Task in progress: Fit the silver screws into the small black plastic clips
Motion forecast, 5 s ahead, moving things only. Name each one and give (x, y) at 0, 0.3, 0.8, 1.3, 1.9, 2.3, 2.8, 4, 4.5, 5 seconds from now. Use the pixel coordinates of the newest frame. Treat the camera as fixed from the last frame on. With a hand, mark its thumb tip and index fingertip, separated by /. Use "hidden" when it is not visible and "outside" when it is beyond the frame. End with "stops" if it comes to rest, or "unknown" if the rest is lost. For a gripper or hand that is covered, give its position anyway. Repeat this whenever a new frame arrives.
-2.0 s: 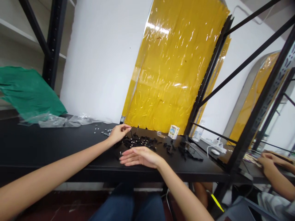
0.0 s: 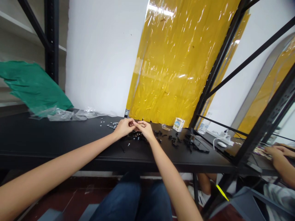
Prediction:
left hand: (137, 125)/(135, 127) (138, 122)/(136, 121) stops

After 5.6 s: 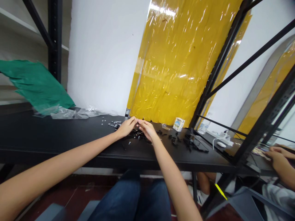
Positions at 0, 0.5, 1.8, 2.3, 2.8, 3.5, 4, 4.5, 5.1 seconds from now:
small black plastic clip: (138, 122) (137, 123) (133, 127) (134, 126) (135, 123) hidden hidden hidden hidden
left hand: (138, 119)/(136, 125) (133, 117)/(132, 124) (136, 126)/(138, 125) (136, 126)/(136, 125) (135, 123)/(133, 124) (136, 134)/(140, 134) (138, 134)/(138, 134) (132, 124)/(130, 125) (135, 132)/(138, 131)
right hand: (139, 122)/(138, 121) (139, 122)/(138, 121) (135, 125)/(134, 125) (135, 125)/(135, 125) (136, 124)/(136, 124) (168, 122)/(161, 118) (160, 116)/(154, 116) unknown

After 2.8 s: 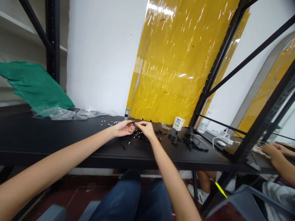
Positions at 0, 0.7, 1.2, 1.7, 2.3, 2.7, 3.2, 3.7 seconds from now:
small black plastic clip: hidden hidden hidden hidden (138, 129) (137, 124) stops
left hand: (134, 123)/(133, 124) (136, 134)/(140, 134) (137, 134)/(138, 134) (131, 124)/(130, 125) (135, 132)/(137, 131) (136, 125)/(136, 123) (138, 124)/(136, 123) (138, 123)/(138, 123)
right hand: (136, 124)/(136, 124) (167, 122)/(160, 118) (159, 116)/(153, 116) unknown

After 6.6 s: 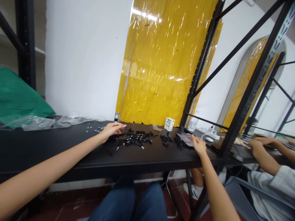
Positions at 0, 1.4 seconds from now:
right hand: (192, 136)/(190, 137) (186, 142)/(195, 138)

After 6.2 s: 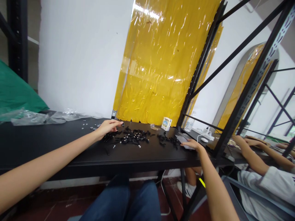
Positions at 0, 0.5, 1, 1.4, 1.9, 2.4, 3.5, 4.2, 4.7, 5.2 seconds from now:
small black plastic clip: (123, 124) (123, 124) (123, 124) (121, 123) (121, 123) (123, 124) (123, 124) (124, 127) (122, 131) (122, 131)
left hand: (125, 123)/(123, 125) (125, 123)/(123, 125) (124, 124)/(123, 125) (123, 122)/(121, 125) (123, 123)/(121, 125) (123, 124)/(121, 128) (123, 123)/(122, 126) (103, 113)/(107, 116) (117, 121)/(127, 129) (121, 127)/(127, 130)

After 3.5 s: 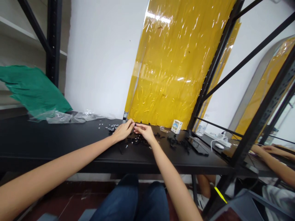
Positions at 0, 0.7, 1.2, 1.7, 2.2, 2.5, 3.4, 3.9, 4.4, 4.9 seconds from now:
small black plastic clip: (135, 125) (135, 127) (134, 132) (133, 132) (133, 132) (132, 132) (135, 130) (135, 128) (136, 127) (137, 128)
left hand: (134, 124)/(134, 126) (117, 114)/(120, 117) (129, 122)/(138, 130) (132, 127)/(138, 131) (132, 128)/(136, 129) (133, 129)/(137, 130) (135, 127)/(137, 129) stops
right hand: (135, 128)/(134, 125) (136, 126)/(135, 127) (134, 128)/(134, 130) (135, 130)/(138, 136) stops

